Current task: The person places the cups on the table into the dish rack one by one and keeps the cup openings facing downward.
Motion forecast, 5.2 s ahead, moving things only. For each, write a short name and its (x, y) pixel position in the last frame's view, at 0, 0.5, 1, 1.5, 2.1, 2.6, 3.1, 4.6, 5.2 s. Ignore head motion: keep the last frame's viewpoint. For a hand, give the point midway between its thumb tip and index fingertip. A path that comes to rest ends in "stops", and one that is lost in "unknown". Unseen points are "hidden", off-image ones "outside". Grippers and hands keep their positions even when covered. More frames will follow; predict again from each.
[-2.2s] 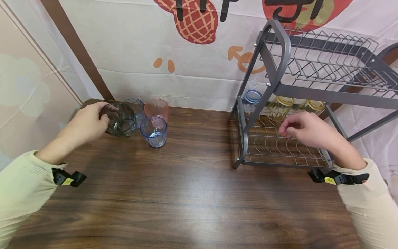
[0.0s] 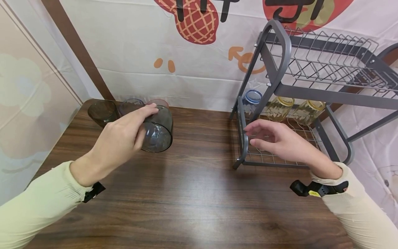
dark smoky gray cup: (156, 130) (163, 133) (171, 137) (181, 141) (194, 147) (203, 151) (204, 151) (208, 152) (207, 151)
left hand: (141, 115) (147, 120) (155, 125) (167, 132) (180, 143) (188, 150) (191, 151) (195, 157) (193, 156)
right hand: (240, 137) (233, 135) (226, 134) (218, 133) (207, 136) (198, 140) (196, 145) (200, 147) (200, 148)

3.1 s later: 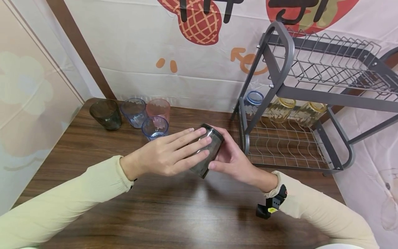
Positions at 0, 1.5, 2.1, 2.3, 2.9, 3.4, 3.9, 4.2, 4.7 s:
dark smoky gray cup: (206, 151) (210, 153) (209, 151) (210, 151) (211, 150) (214, 149) (220, 150) (226, 149) (234, 148)
left hand: (193, 152) (197, 158) (195, 156) (195, 158) (192, 163) (182, 154) (172, 147) (164, 138) (150, 124)
right hand: (198, 145) (202, 147) (201, 148) (202, 149) (203, 149) (206, 150) (213, 151) (219, 151) (227, 149)

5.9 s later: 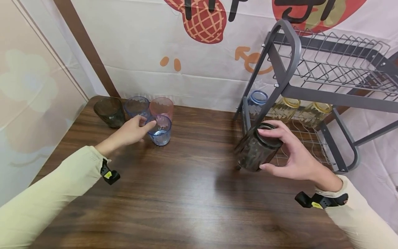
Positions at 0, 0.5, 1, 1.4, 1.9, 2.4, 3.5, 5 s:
dark smoky gray cup: (258, 147) (267, 149) (277, 142) (280, 133) (277, 127) (272, 124) (264, 123) (261, 123)
left hand: (142, 121) (144, 121) (147, 127) (147, 128) stops
right hand: (251, 147) (260, 150) (272, 143) (276, 133) (271, 125) (263, 120) (252, 121) (248, 121)

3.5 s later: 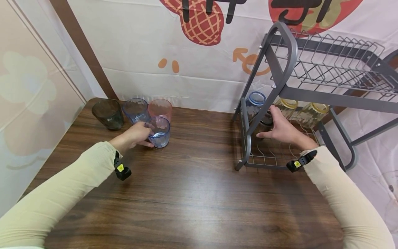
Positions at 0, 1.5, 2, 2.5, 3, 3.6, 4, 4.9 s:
left hand: (143, 130) (143, 130) (143, 130) (145, 131) (145, 131) (144, 130) (144, 125) (148, 121)
right hand: (251, 121) (247, 122) (254, 119) (262, 113) (267, 114) (269, 123) (266, 128) (261, 133)

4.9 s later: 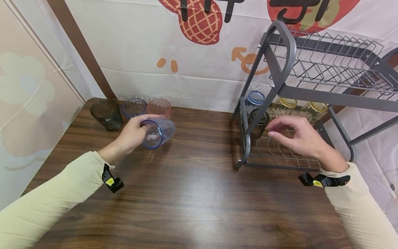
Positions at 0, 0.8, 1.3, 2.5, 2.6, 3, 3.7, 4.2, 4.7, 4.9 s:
translucent blue cup: (157, 133) (159, 132) (162, 132) (175, 135) (176, 136) (180, 139) (189, 147) (195, 149) (199, 149) (200, 149)
left hand: (147, 121) (150, 119) (152, 119) (160, 127) (161, 128) (163, 132) (173, 143) (182, 147) (188, 148) (191, 149)
right hand: (260, 132) (255, 136) (252, 137) (229, 140) (227, 140) (220, 140) (213, 142) (204, 140) (197, 141) (196, 142)

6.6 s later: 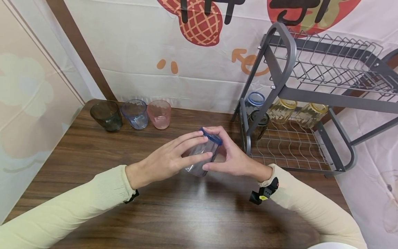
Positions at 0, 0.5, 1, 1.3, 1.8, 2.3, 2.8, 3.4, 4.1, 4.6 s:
translucent blue cup: (203, 151) (204, 153) (204, 152) (206, 150) (210, 149) (215, 147) (222, 146) (231, 146) (245, 146) (260, 145)
left hand: (190, 152) (191, 155) (191, 157) (191, 164) (187, 159) (181, 155) (170, 147) (143, 123) (117, 105) (95, 99)
right hand: (196, 149) (197, 152) (196, 150) (197, 150) (202, 149) (208, 149) (216, 147) (223, 147) (238, 146) (254, 144)

